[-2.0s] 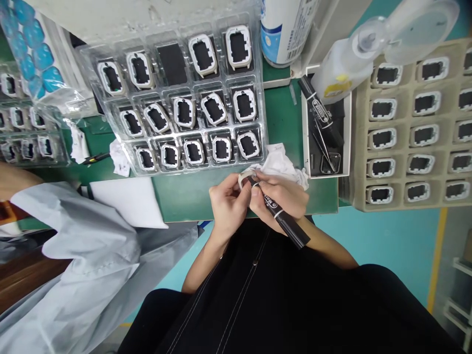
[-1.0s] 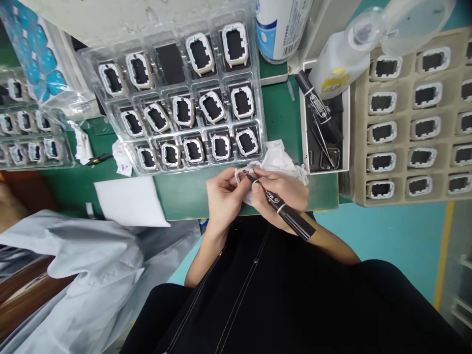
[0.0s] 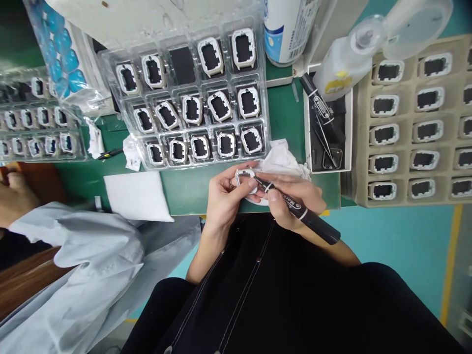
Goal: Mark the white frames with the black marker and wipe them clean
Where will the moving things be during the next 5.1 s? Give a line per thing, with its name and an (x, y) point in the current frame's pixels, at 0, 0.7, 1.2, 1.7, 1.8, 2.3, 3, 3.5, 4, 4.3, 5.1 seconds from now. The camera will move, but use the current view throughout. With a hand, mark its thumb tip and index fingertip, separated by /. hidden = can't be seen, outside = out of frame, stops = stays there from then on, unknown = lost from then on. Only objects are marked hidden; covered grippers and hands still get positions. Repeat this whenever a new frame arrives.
black marker: (299, 210) (295, 213) (293, 208) (291, 206) (291, 206) (295, 201) (293, 208) (344, 214) (303, 203) (319, 212) (311, 216)
stained white wiping cloth: (280, 162) (280, 162) (280, 162) (280, 162) (280, 162) (280, 162) (280, 162) (280, 162) (280, 162) (276, 177) (272, 175)
white plastic frame: (245, 179) (243, 181) (248, 181) (250, 181) (250, 181) (251, 180) (247, 179) (247, 191) (264, 202) (265, 207) (271, 210)
left hand: (263, 178)/(257, 165) (258, 178)/(245, 154) (254, 179)/(237, 143) (252, 179)/(240, 145) (252, 180)/(240, 146) (256, 179)/(244, 150) (256, 178)/(236, 143) (265, 194)/(246, 150) (277, 207)/(268, 163) (278, 211)/(270, 171) (281, 212)/(270, 175)
right hand: (264, 190)/(266, 184) (261, 192)/(266, 186) (259, 188)/(255, 185) (257, 184)/(249, 182) (258, 184)/(249, 183) (261, 180)/(261, 186) (259, 185)/(257, 188) (317, 196)/(321, 184) (294, 185)/(289, 181) (300, 192)/(309, 189) (298, 196)/(304, 196)

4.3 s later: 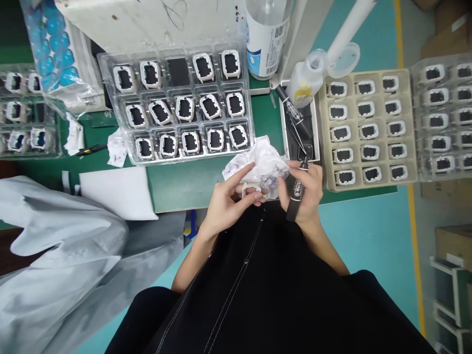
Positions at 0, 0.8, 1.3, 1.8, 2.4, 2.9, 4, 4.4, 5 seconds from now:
black marker: (297, 191) (290, 193) (310, 190) (304, 190) (298, 190) (294, 185) (289, 184) stops
white plastic frame: (251, 194) (257, 191) (271, 202) (264, 192) (268, 202) (269, 198) (264, 198) (262, 196) (260, 196)
left hand: (263, 194)/(255, 163) (266, 194)/(255, 159) (281, 208)/(276, 169) (276, 196)/(262, 153) (281, 213)/(277, 159) (281, 211)/(272, 156) (274, 211)/(264, 155) (272, 206)/(261, 154) (272, 205)/(261, 153)
right hand: (281, 178)/(287, 169) (279, 180)/(283, 173) (294, 183)/(304, 173) unknown

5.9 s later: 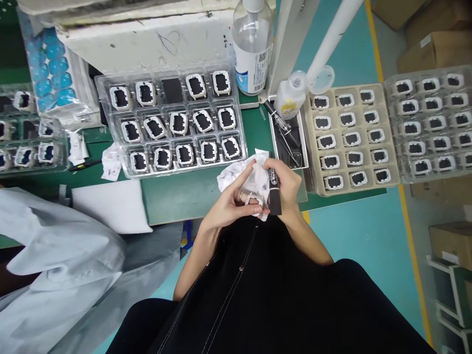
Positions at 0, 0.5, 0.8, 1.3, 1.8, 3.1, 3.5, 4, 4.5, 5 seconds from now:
black marker: (274, 189) (275, 187) (276, 186) (279, 184) (263, 188) (263, 185) (268, 202) (286, 200) (268, 192) (250, 182)
stained white wiping cloth: (249, 177) (248, 176) (249, 176) (251, 176) (247, 173) (245, 180) (245, 180) (248, 159) stops
white plastic frame: (254, 202) (253, 202) (253, 201) (250, 204) (234, 191) (170, 85) (170, 87) stops
white plastic frame: (195, 86) (195, 86) (195, 86) (195, 86) (195, 86) (195, 86) (198, 82) (193, 85) (212, 169) (217, 169)
left hand: (265, 211)/(254, 162) (264, 211)/(255, 163) (263, 212)/(255, 163) (261, 213)/(255, 164) (246, 188)/(220, 147) (171, 84)/(164, 87) (200, 91)/(194, 85) (207, 94)/(198, 87) (227, 171)/(218, 161) (228, 171)/(226, 171)
right hand: (263, 175)/(259, 175) (263, 175)/(259, 174) (261, 176)/(258, 174) (269, 170)/(265, 167) (259, 172)/(252, 167) (273, 180)/(259, 168) (260, 203)/(254, 181) (269, 191)/(273, 178) unknown

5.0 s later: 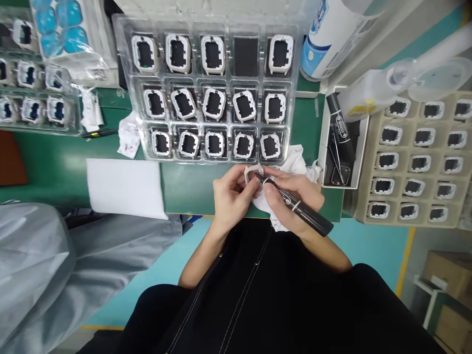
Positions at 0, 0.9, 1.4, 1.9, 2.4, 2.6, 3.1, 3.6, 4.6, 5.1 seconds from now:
black marker: (295, 205) (286, 209) (278, 210) (282, 209) (295, 205) (297, 204) (297, 206) (335, 215) (334, 225) (319, 219)
stained white wiping cloth: (291, 173) (291, 173) (291, 173) (291, 173) (291, 173) (291, 173) (291, 173) (291, 173) (286, 199) (285, 194)
white plastic frame: (254, 175) (257, 176) (256, 177) (257, 177) (258, 177) (257, 178) (257, 178) (249, 191) (287, 246) (276, 199)
left hand: (263, 177)/(259, 174) (261, 178)/(259, 180) (261, 179)/(257, 183) (262, 178)/(255, 185) (267, 180)/(258, 181) (270, 179)/(258, 182) (271, 180)/(256, 183) (261, 188)/(250, 194) (289, 248)/(293, 249) (289, 197)/(271, 202)
right hand: (264, 187)/(268, 190) (256, 186)/(259, 192) (254, 184)/(258, 195) (259, 184)/(259, 194) (264, 186)/(266, 192) (265, 186)/(271, 194) (266, 186)/(271, 194) (298, 200)/(301, 197) (311, 215)/(317, 205) unknown

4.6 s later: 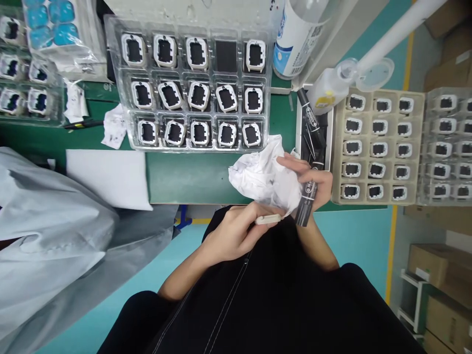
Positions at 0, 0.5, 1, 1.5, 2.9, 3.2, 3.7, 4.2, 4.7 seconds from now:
black marker: (308, 195) (296, 194) (286, 193) (300, 190) (278, 186) stops
stained white wiping cloth: (265, 175) (264, 171) (264, 166) (270, 168) (261, 167) (259, 166) (260, 169) stops
white plastic frame: (268, 218) (256, 174) (257, 175) (252, 172) (251, 189) (257, 195) (252, 197) (247, 185) (245, 181)
left hand: (271, 222)/(274, 222) (268, 174)/(253, 183) (261, 177)/(253, 186) (262, 172)/(249, 182) (265, 187)/(253, 199) (272, 196)/(257, 205) (264, 197)/(244, 203) (261, 180)/(249, 193) (258, 176)/(247, 189)

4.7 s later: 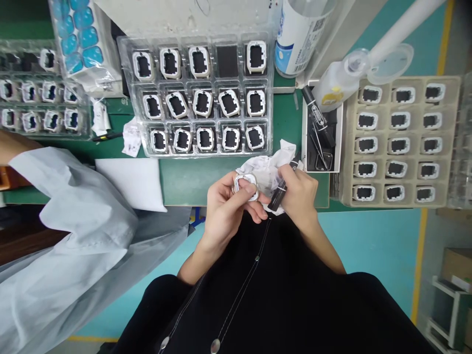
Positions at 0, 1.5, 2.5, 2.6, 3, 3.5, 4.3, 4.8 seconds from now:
black marker: (283, 186) (279, 190) (288, 183) (294, 188) (314, 206) (331, 218) (283, 191) (282, 191)
stained white wiping cloth: (265, 172) (268, 178) (255, 190) stops
white plastic frame: (246, 187) (234, 44) (222, 56) stops
white plastic frame: (256, 56) (256, 56) (270, 49) (262, 82) (245, 175) stops
left hand: (259, 182)/(249, 193) (233, 60)/(239, 54) (271, 62)/(268, 54) (270, 81)/(261, 70) (255, 170)/(251, 163) (254, 172)/(248, 161) (251, 172)/(250, 169) (251, 173)/(251, 170)
right hand: (282, 179)/(278, 178) (289, 177)/(278, 178) (293, 177)/(281, 165) (295, 181)/(286, 165) (300, 196)/(296, 182) (311, 207)/(290, 174) (252, 180)/(253, 178) (252, 179)/(252, 178)

